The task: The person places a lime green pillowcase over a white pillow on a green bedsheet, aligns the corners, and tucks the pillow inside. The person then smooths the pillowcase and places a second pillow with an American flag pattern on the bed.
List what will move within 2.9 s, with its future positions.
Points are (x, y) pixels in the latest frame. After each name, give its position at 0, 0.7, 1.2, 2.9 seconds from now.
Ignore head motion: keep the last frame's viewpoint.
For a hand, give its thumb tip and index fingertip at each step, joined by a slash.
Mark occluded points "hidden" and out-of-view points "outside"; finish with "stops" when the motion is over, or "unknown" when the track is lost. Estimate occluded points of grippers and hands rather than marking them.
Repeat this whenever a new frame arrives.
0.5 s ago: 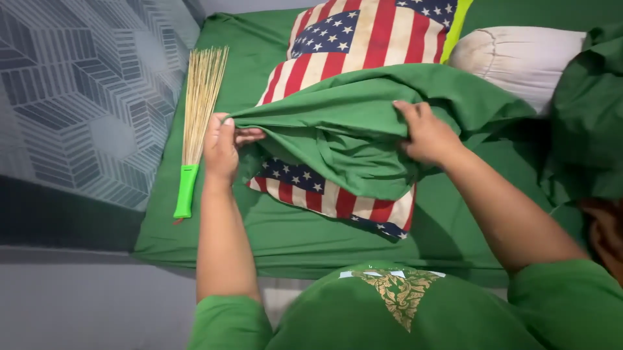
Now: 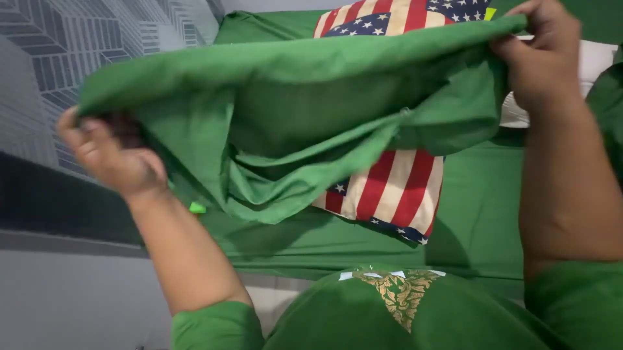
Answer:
green pillowcase: (302, 112) (356, 142) (321, 143) (303, 201)
American flag pillow: (389, 170) (389, 170) (389, 170) (503, 154)
left hand: (112, 114)/(99, 104) (302, 168)/(286, 160) (186, 134)/(195, 118) (265, 159)/(263, 149)
right hand: (486, 42)/(500, 28) (450, 91)/(457, 85) (462, 92)/(470, 95) (617, 136)/outside

